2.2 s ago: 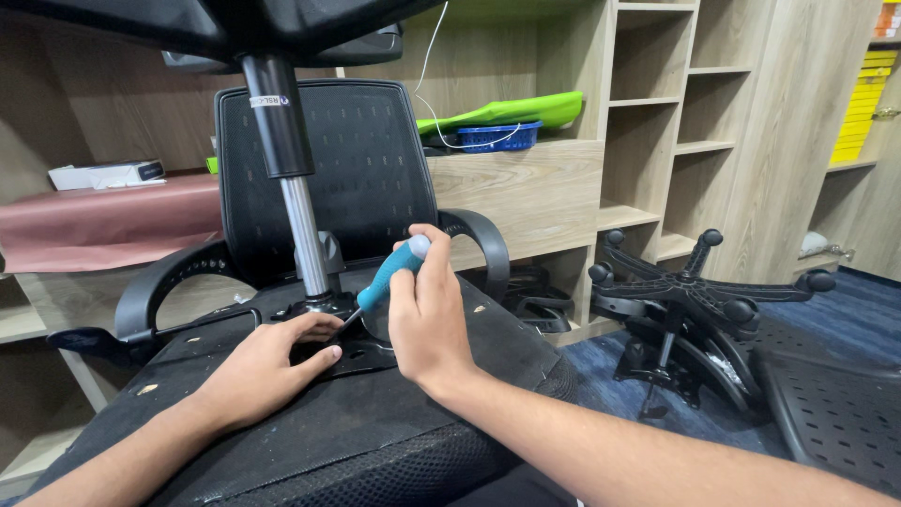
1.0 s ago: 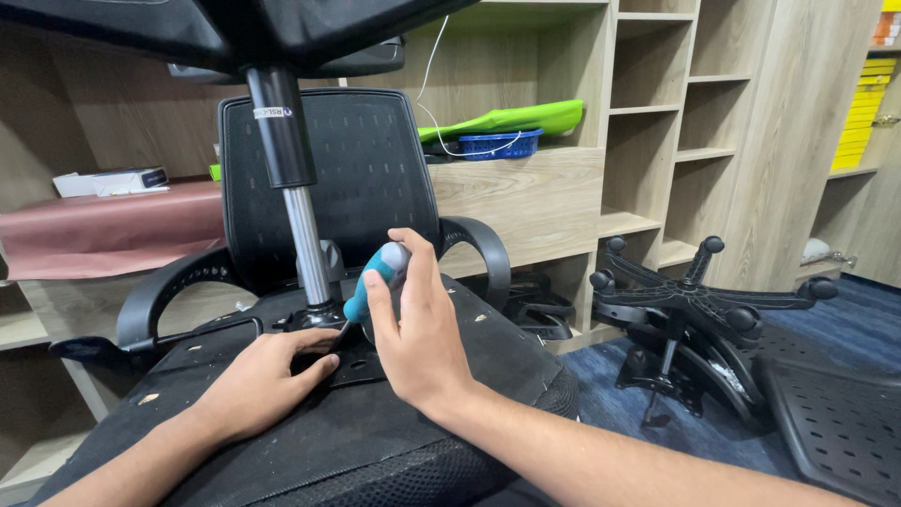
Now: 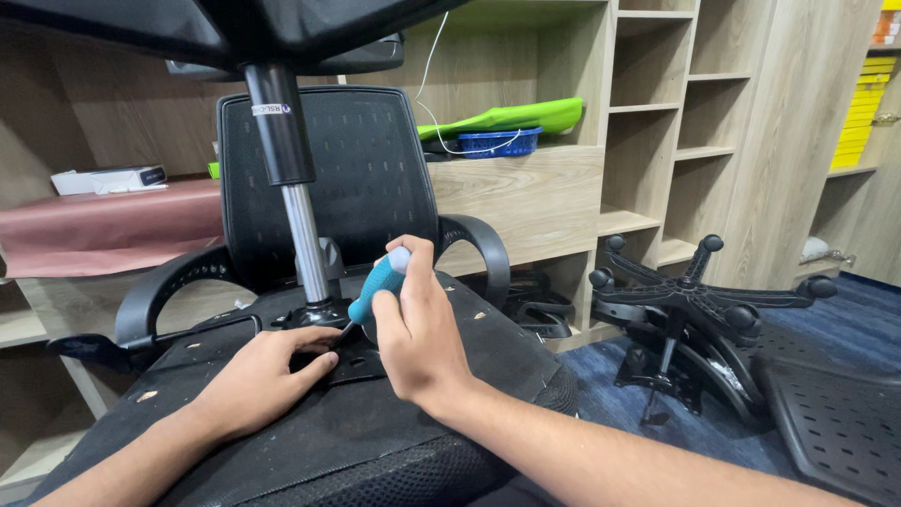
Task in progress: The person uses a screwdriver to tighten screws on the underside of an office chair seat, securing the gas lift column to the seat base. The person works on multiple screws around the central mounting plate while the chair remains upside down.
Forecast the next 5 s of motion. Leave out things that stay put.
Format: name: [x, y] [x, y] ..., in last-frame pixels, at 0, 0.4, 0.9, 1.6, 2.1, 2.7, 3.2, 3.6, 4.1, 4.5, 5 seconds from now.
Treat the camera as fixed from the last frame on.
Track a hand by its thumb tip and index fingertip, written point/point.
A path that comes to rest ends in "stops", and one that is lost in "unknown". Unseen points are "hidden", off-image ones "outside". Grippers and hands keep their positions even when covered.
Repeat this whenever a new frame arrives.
right hand: [383, 283]/[394, 244] [373, 269]/[407, 235] [375, 269]/[402, 243] [364, 271]/[392, 241] [395, 271]/[407, 226] [373, 277]/[402, 230] [349, 282]/[379, 239] [370, 291]/[379, 246] [363, 286]/[402, 236] [358, 276]/[395, 238] [371, 274]/[404, 239]

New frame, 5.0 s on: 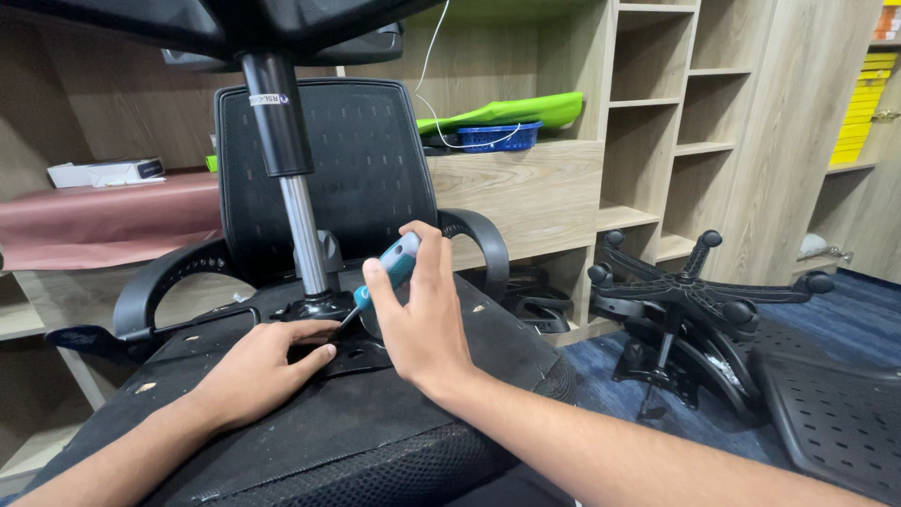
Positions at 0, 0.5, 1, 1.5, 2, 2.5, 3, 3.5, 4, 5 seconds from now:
right hand: [373, 266]/[407, 231] [380, 272]/[403, 224] [375, 265]/[408, 216] [365, 268]/[402, 228] [379, 272]/[404, 235] [394, 270]/[408, 227] [379, 269]/[409, 222] [368, 264]/[401, 226] [382, 272]/[406, 232] [369, 261]/[396, 229]

